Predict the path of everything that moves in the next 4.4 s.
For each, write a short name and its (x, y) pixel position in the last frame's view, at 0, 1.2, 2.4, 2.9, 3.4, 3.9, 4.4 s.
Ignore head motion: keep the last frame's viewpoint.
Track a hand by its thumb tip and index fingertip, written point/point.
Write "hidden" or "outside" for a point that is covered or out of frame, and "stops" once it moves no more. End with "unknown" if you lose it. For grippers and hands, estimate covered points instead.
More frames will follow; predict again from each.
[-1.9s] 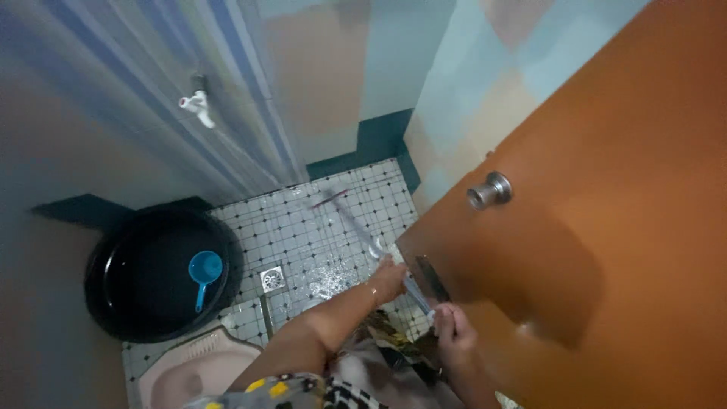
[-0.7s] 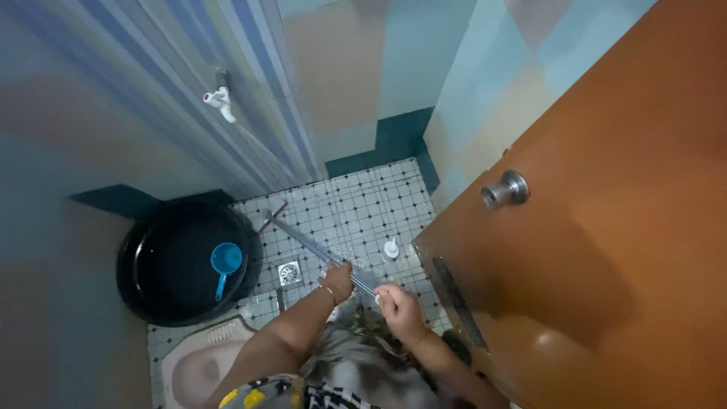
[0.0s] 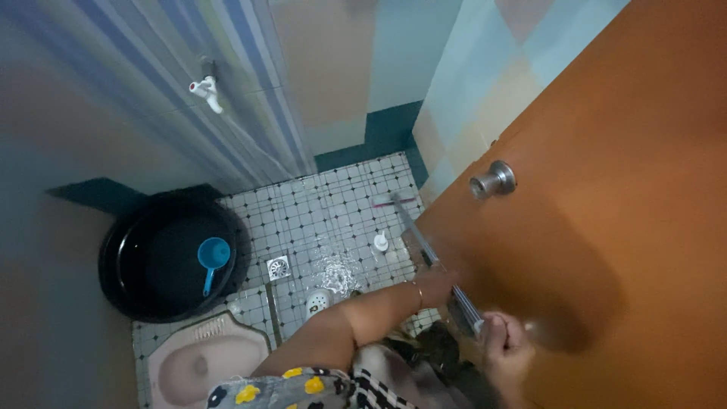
long-handled floor squeegee brush: (425, 248) (388, 227) (304, 248) (366, 268) (394, 264) (400, 211) (428, 246)
left hand: (447, 295)/(457, 282) (414, 279)/(416, 262) (349, 282)/(345, 268) (400, 309)/(397, 303) (419, 313)/(424, 308) (412, 252)/(416, 229) (448, 290)/(458, 284)
right hand: (495, 318)/(486, 317) (454, 288)/(446, 288) (370, 297)/(368, 293) (445, 337)/(441, 336) (469, 350)/(462, 348) (436, 283)/(437, 277) (483, 333)/(477, 337)

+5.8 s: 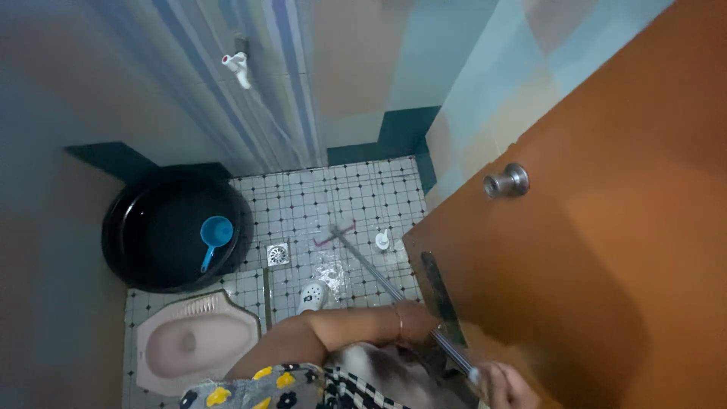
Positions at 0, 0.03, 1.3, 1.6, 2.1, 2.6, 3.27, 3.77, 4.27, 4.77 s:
long-handled floor squeegee brush: (389, 287) (389, 289) (289, 236) (352, 252) (394, 251) (342, 245) (394, 226) (325, 221) (429, 236) (427, 214)
left hand: (422, 330)/(419, 328) (422, 331)/(423, 329) (326, 267)/(327, 253) (392, 289)/(388, 284) (414, 296)/(416, 291) (379, 277)/(369, 266) (403, 271)/(407, 261) (354, 260)/(356, 250) (430, 289)/(443, 277) (436, 259)/(444, 255)
right hand: (494, 365)/(484, 367) (495, 364)/(485, 366) (348, 280)/(347, 276) (435, 318)/(430, 317) (451, 330)/(446, 329) (416, 301)/(409, 304) (438, 300)/(433, 298) (394, 270)/(390, 268) (458, 329)/(457, 326) (466, 298)/(465, 295)

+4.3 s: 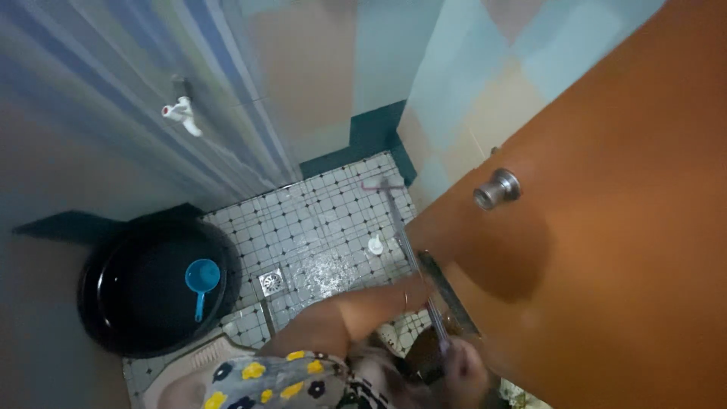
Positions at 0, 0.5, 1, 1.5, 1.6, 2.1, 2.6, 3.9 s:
long-handled floor squeegee brush: (411, 257) (404, 235) (395, 304) (348, 268) (362, 290) (310, 290) (323, 327) (382, 296)
left hand: (424, 310)/(434, 294) (423, 277)/(430, 270) (425, 349)/(423, 344) (381, 312)/(380, 299) (399, 329)/(394, 323) (352, 315)/(350, 307) (371, 347)/(368, 339) (421, 343)/(418, 332)
right hand: (459, 348)/(458, 344) (460, 317)/(458, 313) (486, 391)/(485, 383) (419, 340)/(417, 336) (449, 358)/(444, 356) (388, 339)/(386, 338) (422, 357)/(420, 359) (472, 363)/(467, 365)

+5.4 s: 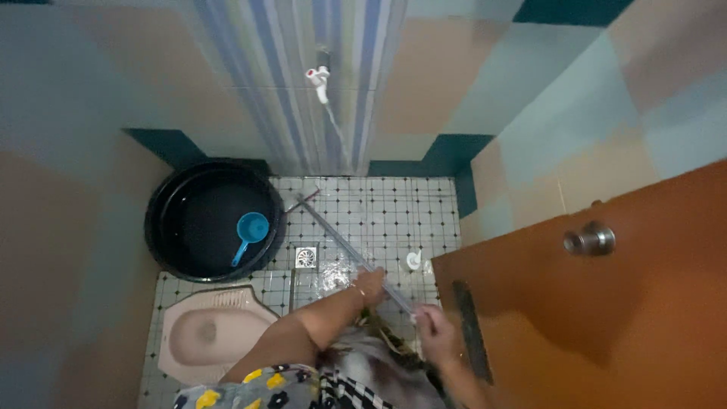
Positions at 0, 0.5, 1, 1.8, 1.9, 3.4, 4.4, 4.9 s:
long-handled floor squeegee brush: (351, 250) (437, 258) (408, 271) (402, 241) (398, 232) (384, 207) (390, 210) (388, 226)
left hand: (382, 290)/(382, 275) (445, 313)/(443, 308) (432, 315)/(428, 299) (417, 293)/(415, 296) (422, 298)/(420, 302) (333, 49)/(325, 56) (339, 266)/(336, 270) (272, 361)/(284, 360)
right hand: (420, 314)/(417, 310) (473, 349)/(472, 348) (469, 346)/(466, 344) (442, 271)/(442, 268) (433, 258)/(434, 258) (414, 266)/(415, 263) (415, 258)/(416, 256) (398, 267)/(399, 263)

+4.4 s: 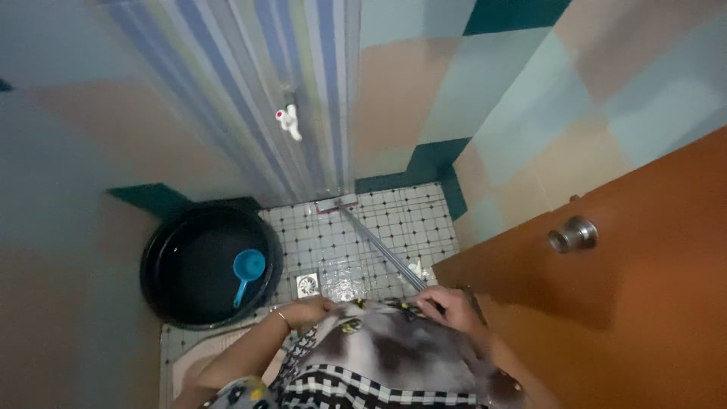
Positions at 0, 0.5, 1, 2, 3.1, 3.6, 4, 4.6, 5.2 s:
long-handled floor squeegee brush: (387, 253) (387, 274) (392, 268) (373, 255) (362, 249) (386, 280) (388, 272) (403, 286) (397, 292)
left hand: (343, 313)/(341, 315) outside (340, 374)/(348, 375) (393, 282)/(398, 275) (388, 268)/(387, 253) (342, 378)/(334, 376) (279, 396)/(283, 402) (446, 332)/(446, 320) (436, 321)/(428, 317)
right hand: (419, 300)/(420, 298) (403, 316)/(403, 311) (411, 298)/(411, 295) (469, 336)/(462, 322) (407, 313)/(402, 284) (412, 309)/(408, 310) (402, 292)/(406, 299) (448, 348)/(448, 349) (459, 356)/(444, 349)

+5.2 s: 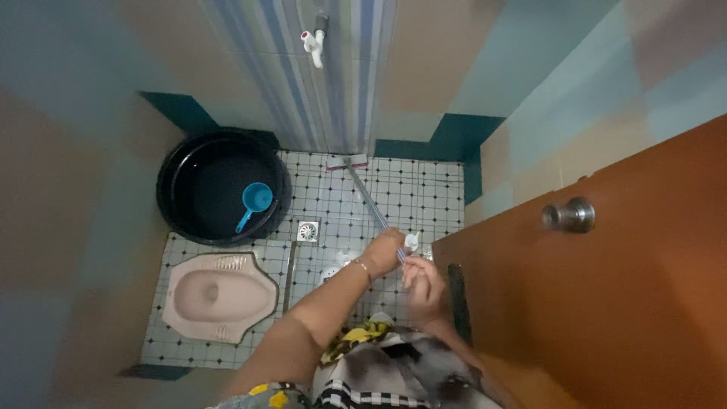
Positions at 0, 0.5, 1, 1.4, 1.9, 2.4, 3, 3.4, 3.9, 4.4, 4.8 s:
long-handled floor squeegee brush: (376, 212) (363, 253) (326, 197) (323, 218) (300, 197) (314, 225) (293, 187) (357, 228) (362, 199) (412, 237) (419, 202)
left hand: (409, 251)/(403, 247) (396, 300)/(399, 293) (364, 226)/(361, 217) (362, 261)/(360, 252) (340, 238)/(336, 230) (358, 258)/(356, 250) (337, 225)/(333, 211) (390, 267)/(389, 260) (389, 246)/(389, 235) (433, 286)/(438, 284) (432, 261)/(432, 253)
right hand: (420, 273)/(408, 265) (429, 324)/(411, 315) (371, 232)/(358, 229) (357, 272)/(349, 266) (332, 240)/(326, 240) (358, 255)/(351, 255) (330, 222)/(324, 220) (396, 262)/(389, 258) (397, 240)/(392, 239) (453, 291)/(446, 286) (441, 265)/(438, 259)

